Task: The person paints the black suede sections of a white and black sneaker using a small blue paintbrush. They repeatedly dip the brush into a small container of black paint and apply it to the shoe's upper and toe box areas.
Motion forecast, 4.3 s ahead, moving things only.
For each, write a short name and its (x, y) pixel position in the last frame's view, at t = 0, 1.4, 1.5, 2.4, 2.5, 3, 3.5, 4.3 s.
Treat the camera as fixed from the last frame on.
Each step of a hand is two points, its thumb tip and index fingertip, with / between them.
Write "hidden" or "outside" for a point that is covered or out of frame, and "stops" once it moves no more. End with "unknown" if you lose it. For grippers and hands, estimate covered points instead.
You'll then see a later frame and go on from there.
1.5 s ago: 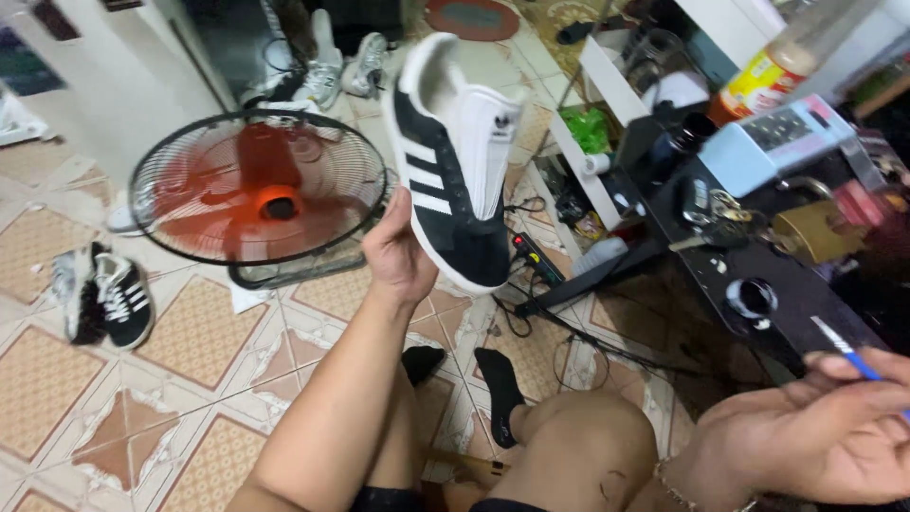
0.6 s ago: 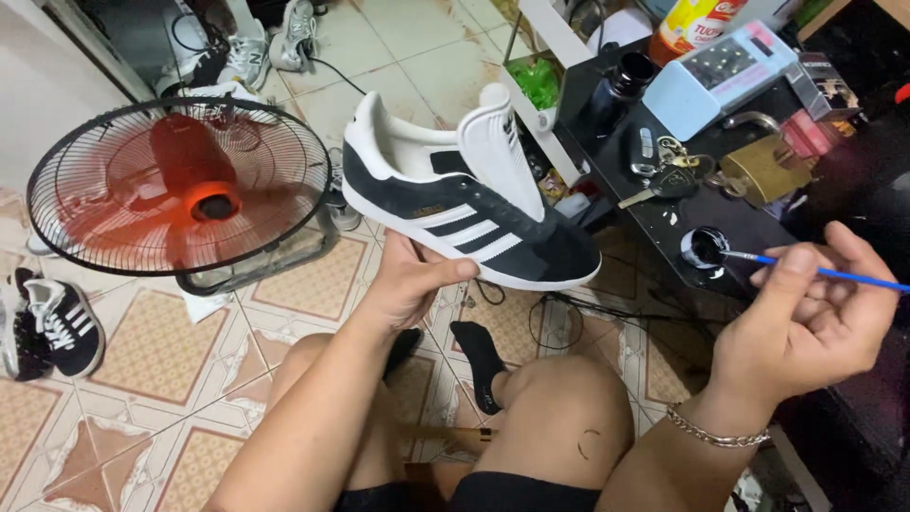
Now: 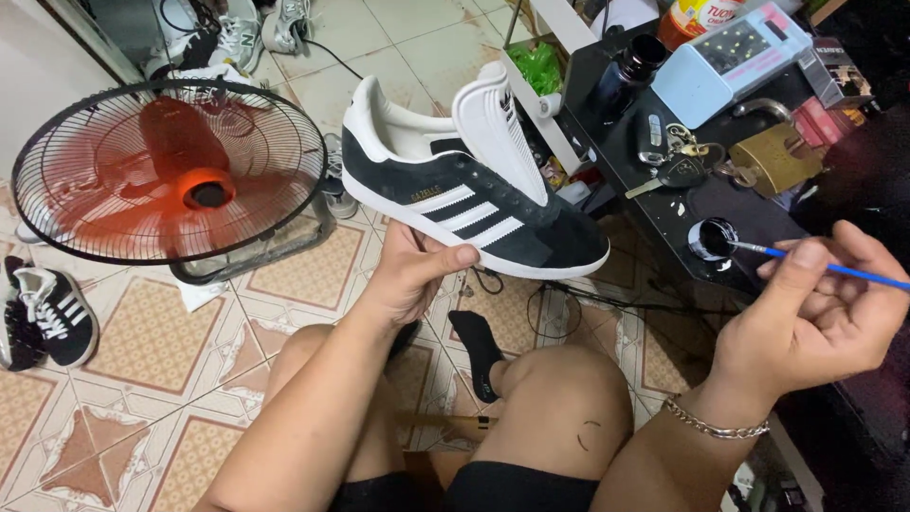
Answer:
black and white Gazelle sneaker without laces: (462, 192) (467, 189) (467, 189) (461, 188) (454, 188) (475, 205) stops
small blue paintbrush: (839, 267) (647, 325) (646, 324) (643, 329) (684, 344) (864, 283) (876, 294) (674, 309)
left hand: (473, 252)/(470, 193) (485, 266)/(481, 201) (486, 266)/(481, 201) (479, 266)/(473, 199) (475, 267)/(468, 203) (493, 279)/(491, 223) (497, 278)/(491, 220) (495, 276)/(488, 211)
right hand: (808, 245)/(836, 240) (605, 280)/(641, 299) (603, 279)/(640, 300) (603, 284)/(638, 305) (647, 287)/(680, 304) (805, 243)/(840, 245) (820, 247)/(853, 255) (627, 271)/(660, 286)

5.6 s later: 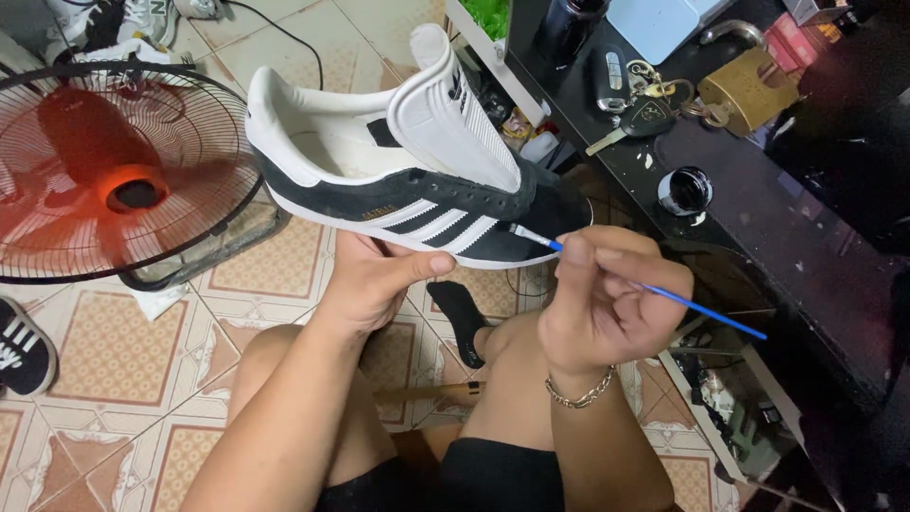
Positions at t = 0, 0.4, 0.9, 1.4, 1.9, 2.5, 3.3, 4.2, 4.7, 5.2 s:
black and white Gazelle sneaker without laces: (417, 181) (416, 180) (409, 163) (403, 186) (410, 197) (405, 186) (409, 189) (402, 183) (404, 200) (405, 202)
small blue paintbrush: (636, 282) (639, 284) (781, 305) (822, 241) (786, 250) (524, 323) (515, 332) (514, 327) (846, 266) (824, 251)
left hand: (448, 262)/(431, 188) (447, 262)/(430, 188) (427, 246)/(412, 178) (345, 192)/(394, 165) (339, 188)/(407, 174) (327, 193)/(390, 176) (330, 196)/(392, 178) (323, 193)/(387, 176) (336, 197)/(379, 155) (341, 195)/(385, 160)
right hand: (578, 243)/(617, 253) (581, 242)/(618, 252) (740, 253)/(772, 261) (762, 196)/(805, 190) (809, 240)/(791, 261) (471, 283)/(508, 290) (460, 291)/(492, 296) (456, 293)/(487, 299) (815, 223)/(896, 206) (762, 201)/(815, 180)

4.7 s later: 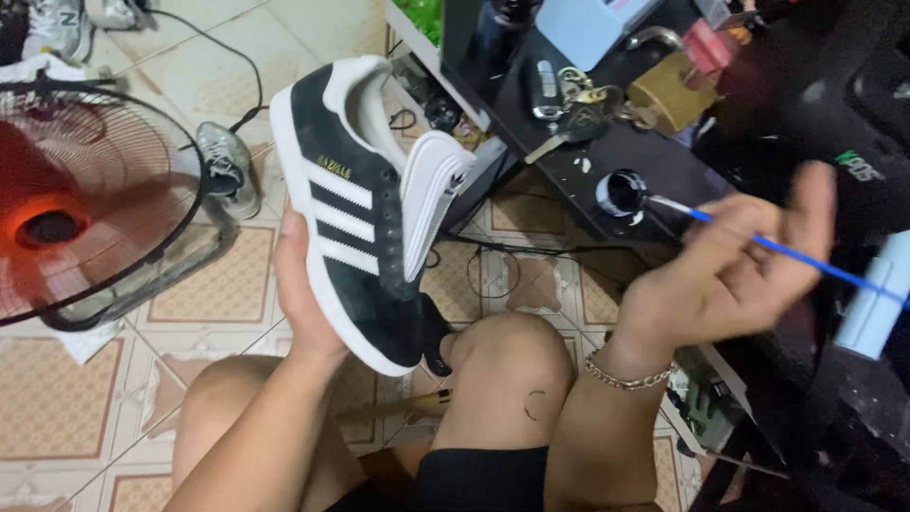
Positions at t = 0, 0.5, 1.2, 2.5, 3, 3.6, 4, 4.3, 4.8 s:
small blue paintbrush: (776, 247) (757, 236) (516, 327) (488, 331) (491, 327) (769, 246) (752, 240) (757, 240) (602, 336)
left hand: (288, 215)/(332, 168) (294, 212)/(338, 173) (283, 227)/(304, 170) (270, 225)/(321, 170) (273, 222)/(330, 182) (288, 218)/(329, 167) (284, 216)/(338, 175) (292, 214)/(339, 171) (286, 226)/(348, 194)
right hand: (748, 211)/(812, 191) (701, 193)/(745, 171) (474, 300)/(502, 305) (430, 307)/(461, 306) (433, 307)/(462, 305) (729, 205)/(757, 205) (701, 195)/(726, 197) (709, 197)/(729, 202) (585, 295)/(598, 301)

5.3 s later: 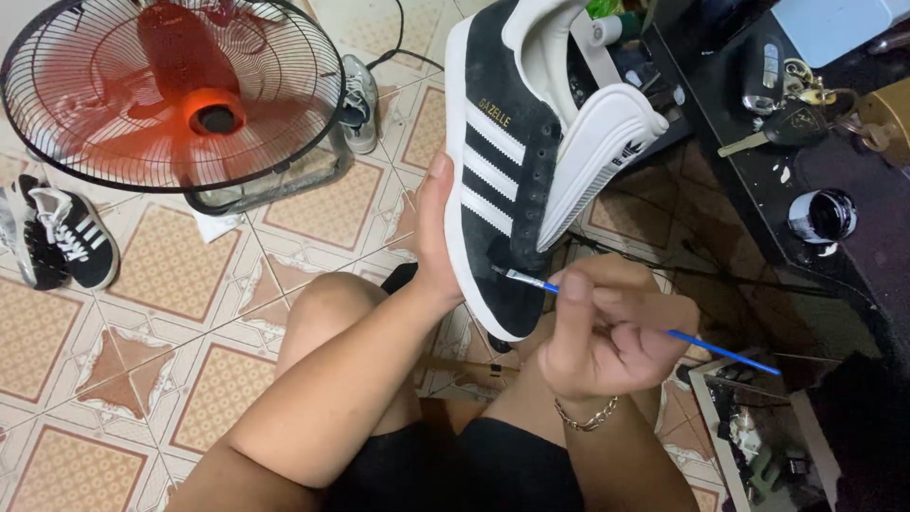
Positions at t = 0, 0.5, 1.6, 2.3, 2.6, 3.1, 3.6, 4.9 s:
small blue paintbrush: (640, 321) (647, 329) outside outside (784, 353) (649, 324) (660, 325) outside
left hand: (439, 158)/(496, 130) (436, 158)/(495, 125) (445, 149)/(499, 122) (448, 154)/(496, 133) (444, 157)/(497, 140) (440, 157)/(495, 122) (435, 157)/(495, 132) (451, 154)/(494, 109)
right hand: (588, 275)/(621, 293) (587, 282)/(615, 293) outside outside (769, 305)/(766, 324) (600, 279)/(634, 291) (590, 276)/(623, 287) outside

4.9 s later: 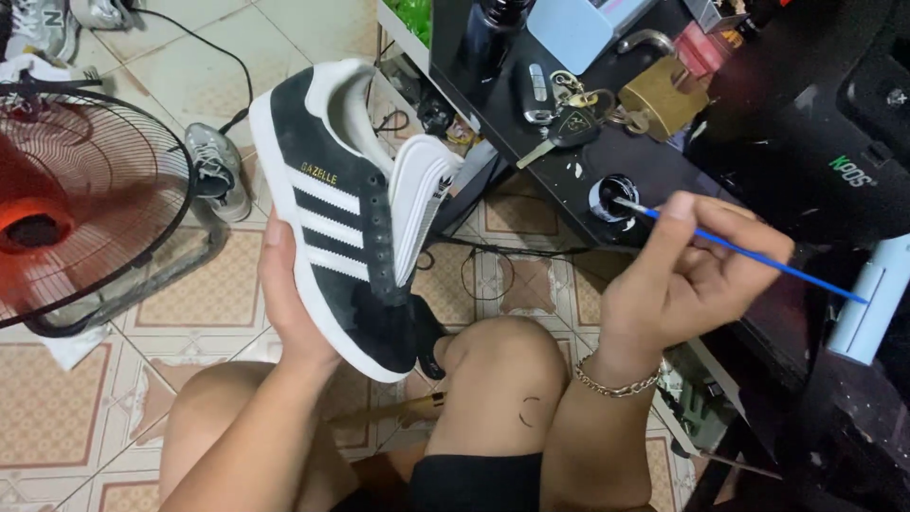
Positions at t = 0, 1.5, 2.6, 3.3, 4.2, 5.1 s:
small blue paintbrush: (739, 250) (497, 333) (495, 330) (505, 328) (755, 251) (525, 331)
left hand: (271, 225)/(312, 168) (268, 226)/(323, 181) (263, 228)/(324, 189) (272, 229)/(332, 196) (287, 219)/(305, 147) (295, 225)/(266, 155)
right hand: (697, 206)/(726, 223) (439, 308)/(468, 308) (433, 311)/(457, 303) (449, 313)/(479, 312) (702, 204)/(725, 206) (495, 299)/(516, 309)

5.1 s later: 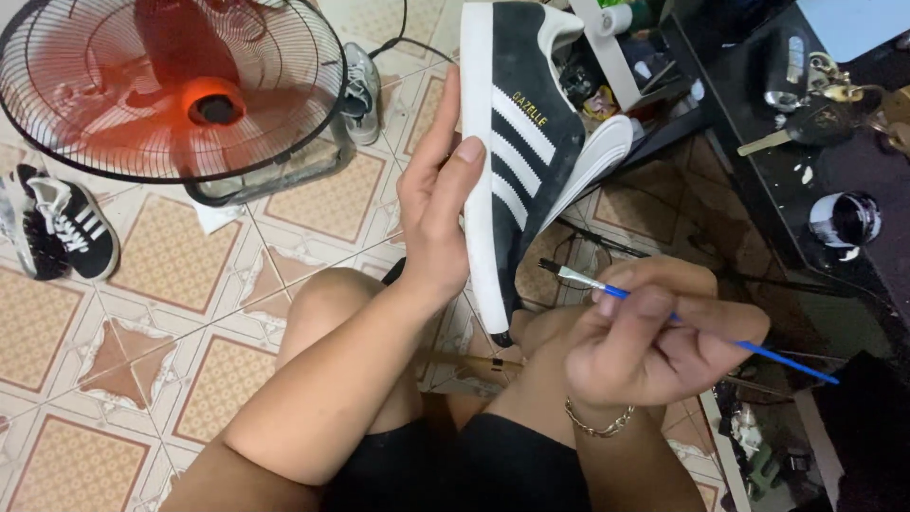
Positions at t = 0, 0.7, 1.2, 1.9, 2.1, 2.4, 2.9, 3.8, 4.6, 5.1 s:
black and white Gazelle sneaker without laces: (520, 159) (520, 161) (518, 161) (515, 160) (514, 158) (511, 158) (502, 160) (522, 178) (528, 171) (527, 171)
small blue paintbrush: (692, 323) (658, 334) (649, 340) (648, 352) (655, 357) (823, 356) outside outside (670, 323) (660, 331)
left hand: (470, 149)/(456, 74) (482, 150)/(454, 82) (480, 151)/(453, 82) (479, 150)/(451, 83) (477, 148)/(450, 82) (467, 145)/(448, 81) (472, 140)/(469, 67) (492, 152)/(507, 76) (481, 148)/(480, 81) (477, 149)/(478, 82)
right hand: (670, 280)/(685, 298) (613, 292)/(644, 306) (601, 292)/(636, 308) (594, 303)/(635, 320) (608, 307)/(644, 327) (827, 323)/(848, 328) outside outside (624, 284)/(649, 294) (601, 285)/(636, 296)

